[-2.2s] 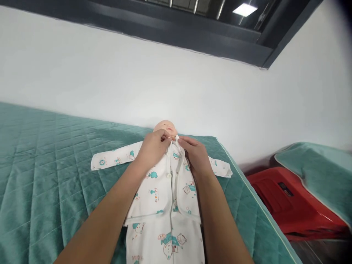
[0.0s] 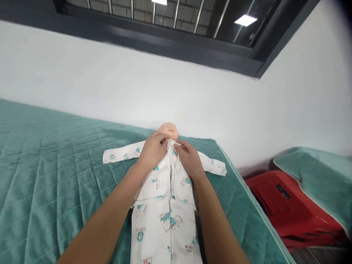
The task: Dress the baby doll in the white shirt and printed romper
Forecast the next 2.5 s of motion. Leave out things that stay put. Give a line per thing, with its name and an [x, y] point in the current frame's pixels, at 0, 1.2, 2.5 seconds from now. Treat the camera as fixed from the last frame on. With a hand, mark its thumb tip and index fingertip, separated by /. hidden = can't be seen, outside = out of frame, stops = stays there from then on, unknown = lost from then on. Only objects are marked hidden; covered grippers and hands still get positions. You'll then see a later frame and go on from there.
left hand: [166, 140]/[172, 139] [174, 153]/[172, 156] [169, 157]/[172, 152]
right hand: [176, 144]/[175, 142] [177, 154]/[178, 156] [170, 160]/[172, 154]

